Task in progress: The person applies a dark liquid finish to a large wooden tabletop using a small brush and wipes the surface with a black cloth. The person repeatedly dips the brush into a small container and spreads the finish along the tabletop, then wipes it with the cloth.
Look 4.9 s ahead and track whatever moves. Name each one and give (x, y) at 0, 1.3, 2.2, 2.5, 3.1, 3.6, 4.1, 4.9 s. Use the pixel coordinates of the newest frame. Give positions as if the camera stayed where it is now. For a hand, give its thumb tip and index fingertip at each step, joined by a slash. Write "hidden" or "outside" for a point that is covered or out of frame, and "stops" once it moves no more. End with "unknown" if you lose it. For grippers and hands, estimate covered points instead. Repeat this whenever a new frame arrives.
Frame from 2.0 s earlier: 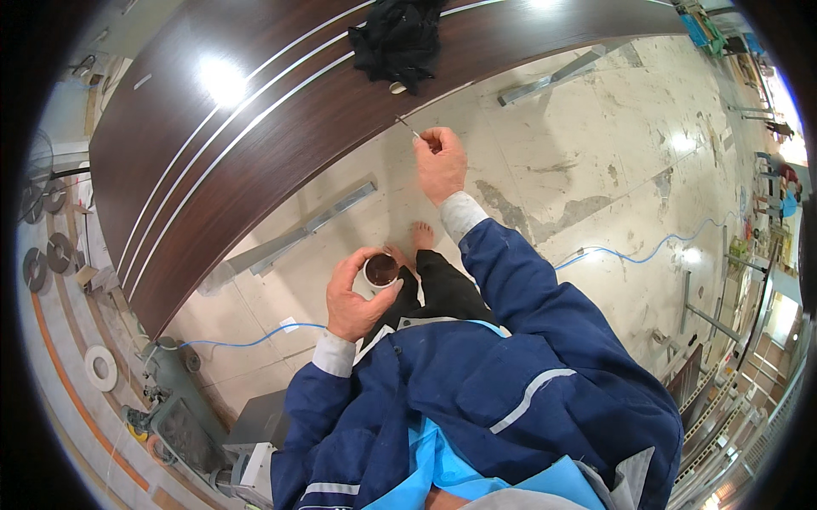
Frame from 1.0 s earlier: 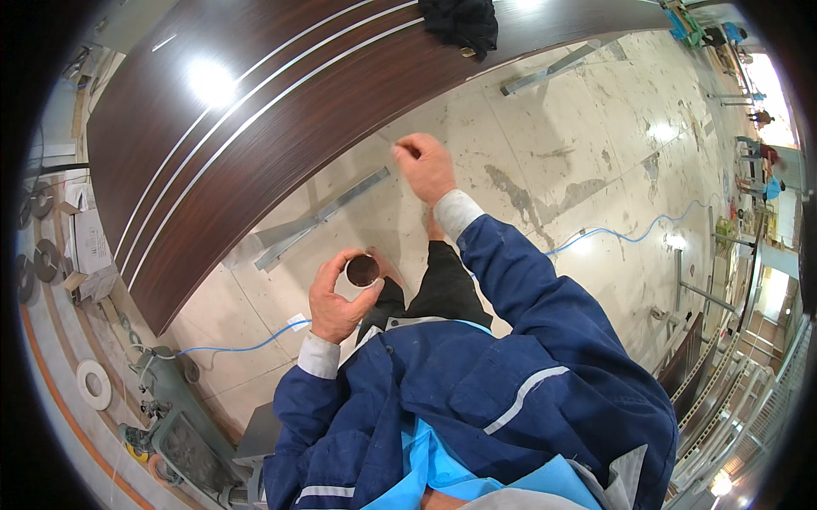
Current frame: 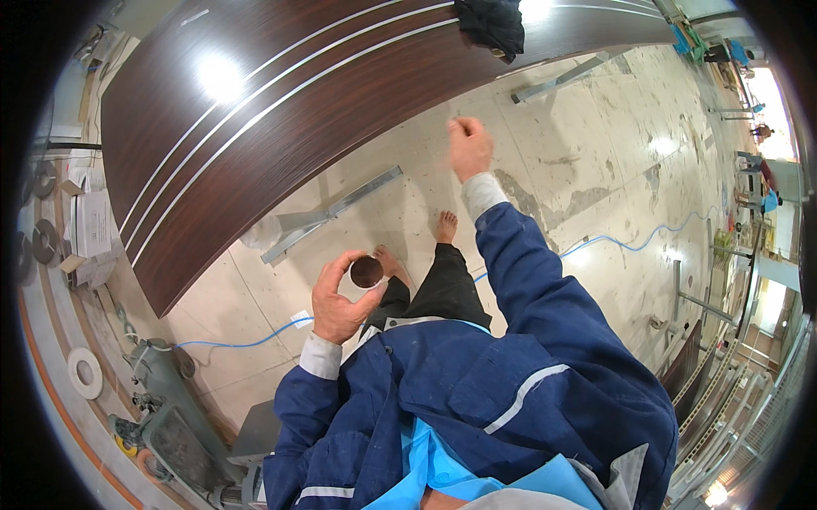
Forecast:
small cup of dark finish: (365, 273) (368, 264) (464, 188) (450, 198) (471, 187) (398, 226) (241, 298) (285, 317)
small thin brush: (451, 116) (435, 123) (443, 133) (423, 149) (443, 132) (365, 164) (224, 246) (292, 252)
black cloth: (490, 24) (490, 24) (490, 24) (467, 24) (439, 95) (490, 54) (234, 190) (200, 182)
left hand: (381, 286)/(362, 254) (383, 276)/(364, 244) (481, 206)/(460, 165) (469, 213)/(441, 172) (488, 207)/(462, 161) (415, 252)/(390, 194) (254, 317)/(240, 271) (295, 339)/(288, 297)
right hand: (447, 124)/(448, 125) (435, 126)/(437, 126) (454, 96)/(441, 86) (470, 30)/(470, 20) (450, 119)/(451, 117) (504, 53)/(504, 52) (234, 173)/(243, 156) (300, 257)/(293, 256)

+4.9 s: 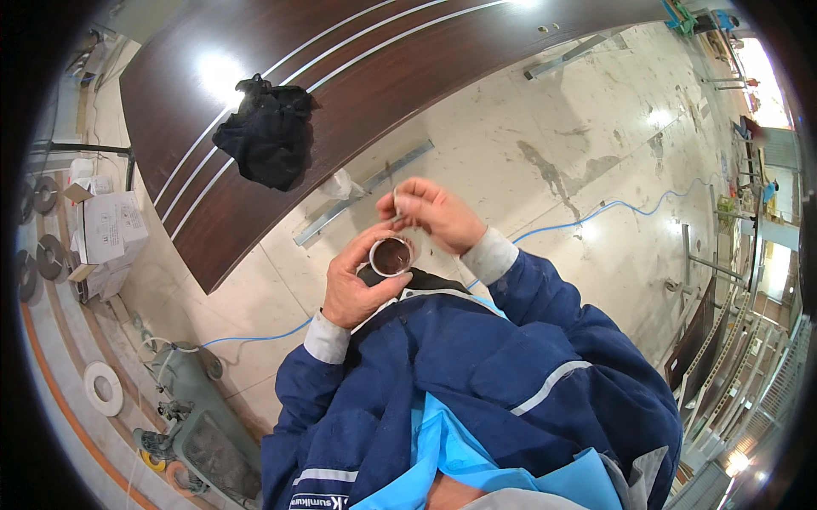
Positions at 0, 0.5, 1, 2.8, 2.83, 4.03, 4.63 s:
small cup of dark finish: (391, 256) (377, 259) (346, 246) (294, 299) (294, 299) (291, 313) (263, 343)
small thin brush: (392, 191) (402, 141) (368, 171) (422, 132) (428, 130) (355, 185) (297, 224)
left hand: (403, 278)/(393, 235) (391, 277)/(376, 238) (361, 262)/(348, 228) (304, 316)/(293, 277) (305, 316)/(294, 277) (304, 328)/(291, 292) (275, 357)/(261, 322)
right hand: (403, 193)/(391, 196) (413, 144)/(416, 142) (385, 175)/(387, 171) (420, 149)/(423, 147) (428, 143)/(431, 142) (364, 188)/(366, 183) (313, 229)/(315, 224)

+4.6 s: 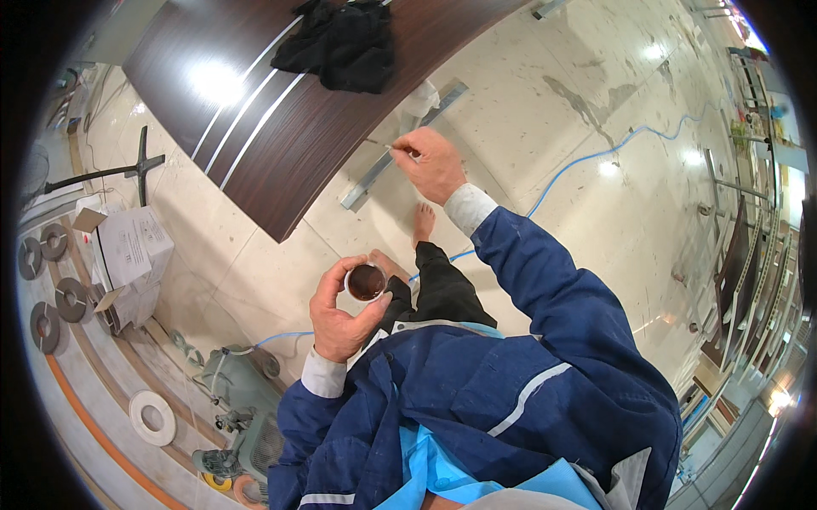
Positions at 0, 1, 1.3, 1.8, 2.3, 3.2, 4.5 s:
small cup of dark finish: (366, 283) (336, 330) (330, 334) (324, 337) (325, 337) (336, 314) (391, 248)
small thin brush: (380, 144) (369, 162) (335, 200) (303, 234) (326, 217) (371, 161) (354, 197)
left hand: (385, 297)/(360, 257) (354, 342)/(330, 309) (347, 345)/(324, 315) (340, 348)/(316, 319) (341, 348)/(318, 318) (353, 326)/(329, 292) (410, 270)/(383, 225)
right hand: (401, 146)/(402, 142) (368, 175)/(371, 171) (340, 208)/(343, 203) (319, 240)/(322, 234) (335, 214)/(338, 207) (380, 160)/(384, 153) (366, 207)/(361, 209)

